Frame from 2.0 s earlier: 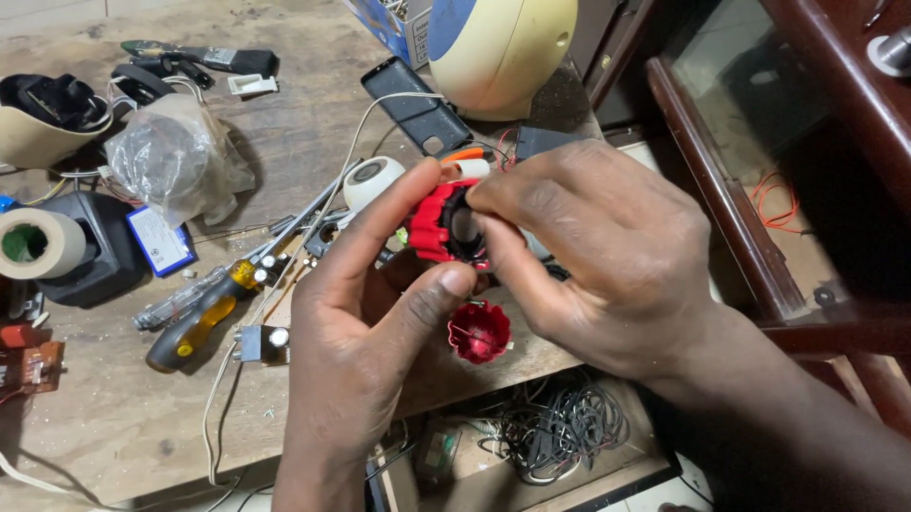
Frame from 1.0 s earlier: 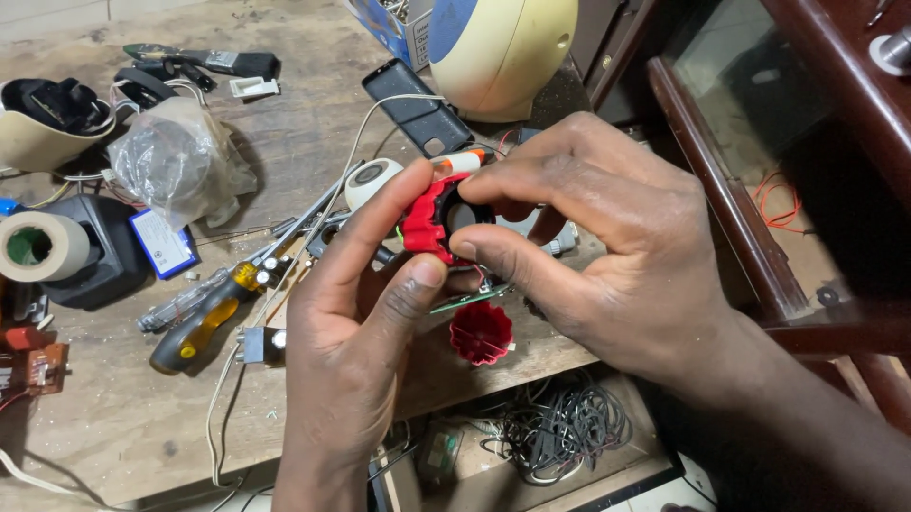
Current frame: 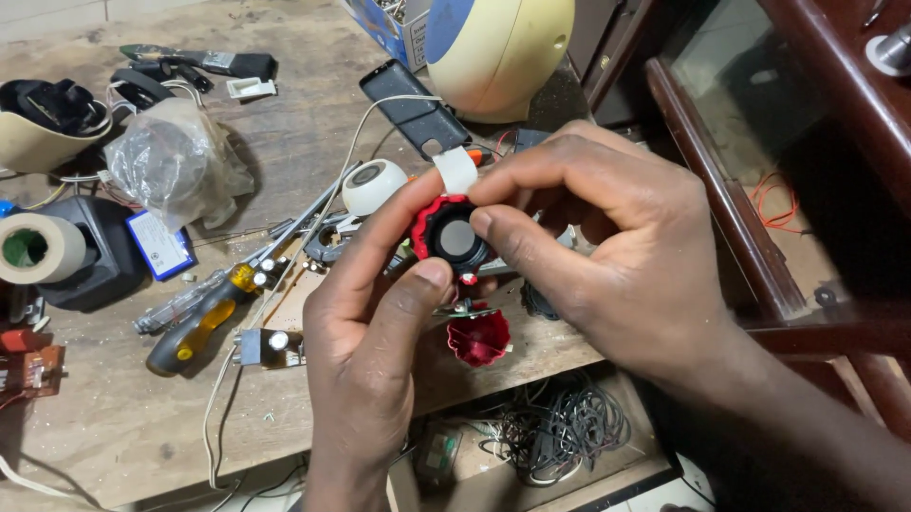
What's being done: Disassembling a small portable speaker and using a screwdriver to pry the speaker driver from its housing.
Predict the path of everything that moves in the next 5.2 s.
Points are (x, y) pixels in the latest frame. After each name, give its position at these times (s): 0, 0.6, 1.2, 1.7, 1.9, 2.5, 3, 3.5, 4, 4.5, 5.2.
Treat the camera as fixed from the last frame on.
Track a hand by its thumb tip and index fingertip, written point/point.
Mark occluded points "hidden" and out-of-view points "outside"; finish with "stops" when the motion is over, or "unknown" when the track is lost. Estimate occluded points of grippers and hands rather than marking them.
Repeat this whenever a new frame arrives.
red speaker housing with driver and wired circuit board: (451, 235) (466, 237) (455, 234) (456, 227) (457, 228) (446, 240) (440, 241) (431, 253) (426, 241) stops
left hand: (439, 264)/(436, 179) (446, 269)/(454, 185) (435, 263)/(439, 175) (432, 261)/(425, 170) (433, 262)/(429, 170) (417, 287)/(410, 180) (413, 292)/(409, 170) (418, 282)/(418, 177) (415, 266)/(409, 181) (408, 259)/(417, 189) (419, 271)/(421, 190)
right hand: (477, 208)/(476, 201) (490, 191)/(496, 206) (470, 230)/(473, 207) (475, 209)/(487, 195) (483, 202)/(488, 191) (497, 237)/(484, 203) (478, 250)/(478, 205) (475, 258)/(474, 220) (464, 251)/(456, 215) (453, 260)/(449, 227) (467, 258)/(455, 224)

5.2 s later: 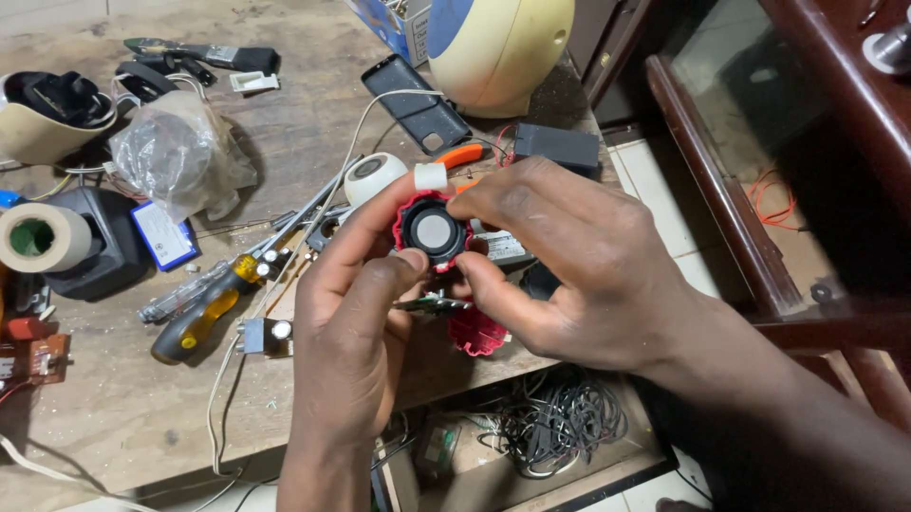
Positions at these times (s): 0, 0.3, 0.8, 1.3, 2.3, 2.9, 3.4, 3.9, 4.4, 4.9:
red speaker housing with driver and wired circuit board: (433, 230) (433, 231) (433, 219) (357, 205) (399, 231) (388, 221) (388, 238) (379, 240) (381, 242) (398, 228)
hollow red ribbed speaker shell: (477, 329) (477, 329) (477, 329) (477, 329) (506, 212) (482, 323) (455, 326) (455, 326) (455, 326) (501, 245)
left hand: (420, 259)/(423, 179) (419, 259)/(419, 171) (409, 257)/(414, 166) (315, 245)/(330, 162) (361, 260)/(383, 186) (347, 257)/(371, 176) (367, 221)/(379, 190) (360, 215)/(378, 189) (364, 218)/(376, 194) (359, 224)/(379, 179)
right hand: (467, 245)/(456, 211) (461, 242)/(454, 200) (456, 243)/(452, 190) (505, 377)/(468, 283) (522, 262)/(483, 180) (516, 346)/(464, 295) (499, 344)/(447, 299) (553, 245)/(554, 256) (517, 338)/(503, 281) (525, 292)/(496, 217)

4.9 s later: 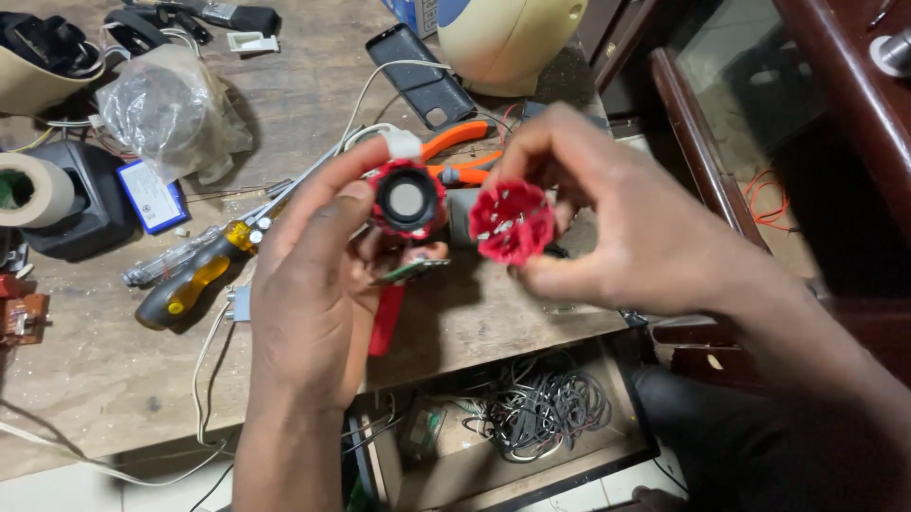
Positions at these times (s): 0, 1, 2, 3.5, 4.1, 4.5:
red speaker housing with driver and wired circuit board: (406, 201) (441, 198) (364, 162) (413, 173) stops
hollow red ribbed speaker shell: (511, 222) (524, 159) (401, 287) (437, 289) (437, 292) (431, 295)
left hand: (367, 193)/(387, 149) (415, 189)/(429, 149) (293, 169)/(393, 130) (365, 170)/(382, 123) (376, 175)/(374, 119) (374, 174)/(376, 119)
right hand: (531, 272)/(506, 194) (509, 226)/(517, 108) (443, 323)/(438, 211) (447, 231)/(456, 236) (437, 243)/(440, 220) (473, 222)/(481, 207)

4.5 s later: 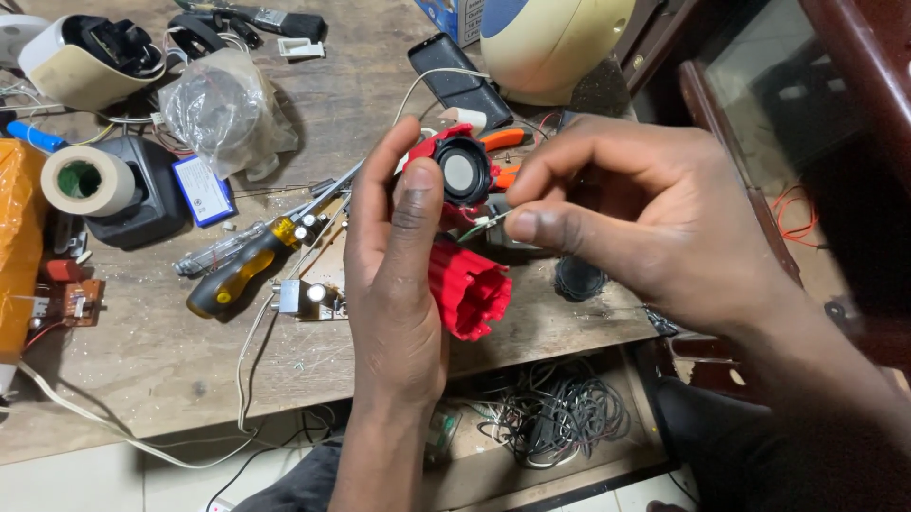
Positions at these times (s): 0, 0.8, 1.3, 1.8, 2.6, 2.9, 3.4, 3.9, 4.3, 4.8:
red speaker housing with driver and wired circuit board: (455, 172) (456, 194) (464, 198) (486, 208) (528, 191) (567, 160) (549, 180) (530, 205) (498, 218) (485, 210)
hollow red ribbed speaker shell: (467, 290) (452, 293) (453, 298) (462, 305) (457, 307) (496, 278) (524, 290) (531, 285) stops
left hand: (423, 173)/(418, 122) (421, 195)/(444, 139) (417, 203)/(442, 150) (441, 207)/(459, 151) (401, 182)/(474, 198) (529, 323)/(514, 221) (531, 331)/(517, 287) (541, 308)/(491, 218) (494, 244)/(484, 171) (471, 239)/(450, 151)
right hand: (510, 222)/(518, 208) (545, 228)/(528, 205) (538, 205)/(535, 206) (525, 237)/(497, 163) (553, 218)/(527, 149) (606, 163)/(548, 141) (586, 196)/(547, 145) (532, 247)/(528, 141) (530, 269)/(509, 156) (542, 249)/(525, 165)

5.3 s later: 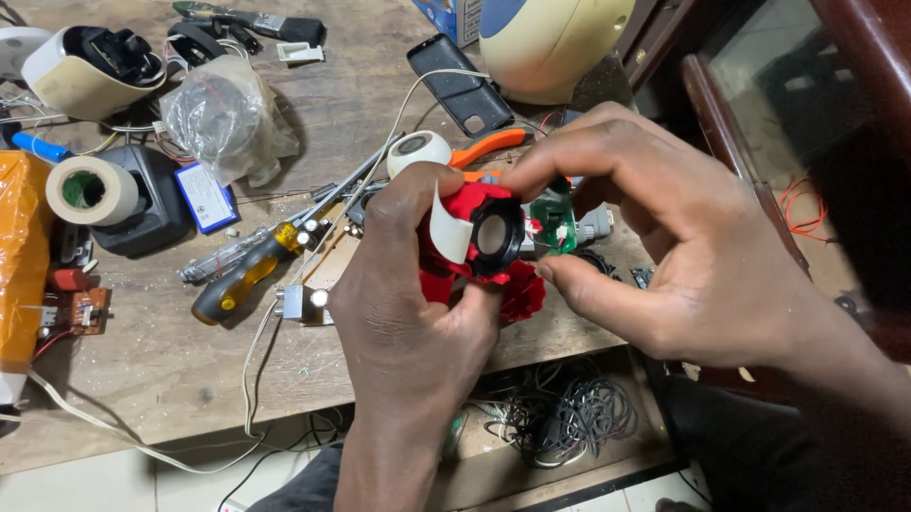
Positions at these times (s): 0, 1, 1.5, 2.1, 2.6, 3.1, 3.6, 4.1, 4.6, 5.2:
red speaker housing with driver and wired circuit board: (481, 232) (475, 235) (474, 225) (469, 211) (484, 217) (478, 221) (452, 214) (439, 208) (444, 216) (486, 230)
left hand: (491, 240)/(452, 187) (499, 259)/(436, 198) (507, 246)/(440, 189) (521, 224)/(439, 177) (529, 231)/(441, 181) (532, 229)/(468, 171) (512, 212)/(453, 167) (499, 227)/(444, 160) (490, 239)/(456, 165) (497, 262)/(494, 178)
right hand: (541, 259)/(516, 183) (585, 248)/(520, 163) (567, 218)/(530, 142) (560, 191)/(532, 145) (542, 179)/(533, 155) (539, 181)/(530, 164) (557, 212)/(506, 159) (540, 204)/(516, 159) (566, 235)/(491, 159) (501, 246)/(498, 208)

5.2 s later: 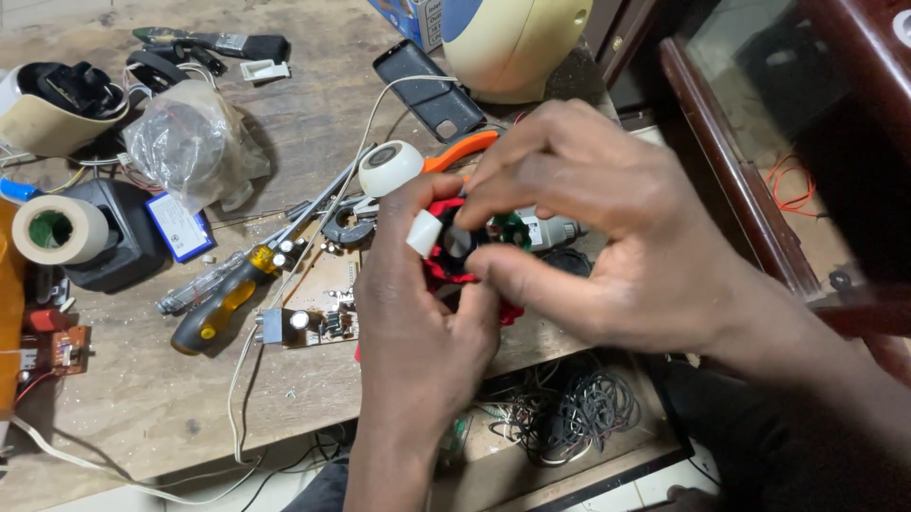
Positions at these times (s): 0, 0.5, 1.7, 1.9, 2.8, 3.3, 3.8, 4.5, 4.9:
red speaker housing with driver and wired circuit board: (454, 240) (453, 243) (463, 246) (456, 245) (365, 215) (370, 217) (396, 220) stops
orange and grey precision screwdriver: hidden hidden (526, 192) (526, 192) (504, 174) (589, 127) (567, 205) (551, 190) (567, 174)
left hand: (472, 271)/(461, 185) (469, 276)/(451, 194) (495, 281)/(481, 198) (494, 279)/(476, 200) (317, 214)/(400, 192) (318, 211)/(413, 200) (336, 206)/(440, 204) (337, 205)/(455, 194) (339, 203)/(457, 204)
right hand: (468, 258)/(462, 219) (469, 261)/(467, 263) (563, 145)/(561, 147) (589, 134)/(585, 135) (522, 185)/(538, 173) (545, 137)/(553, 141) (490, 201)/(472, 171) (490, 204)/(479, 167) (500, 194)/(491, 151)

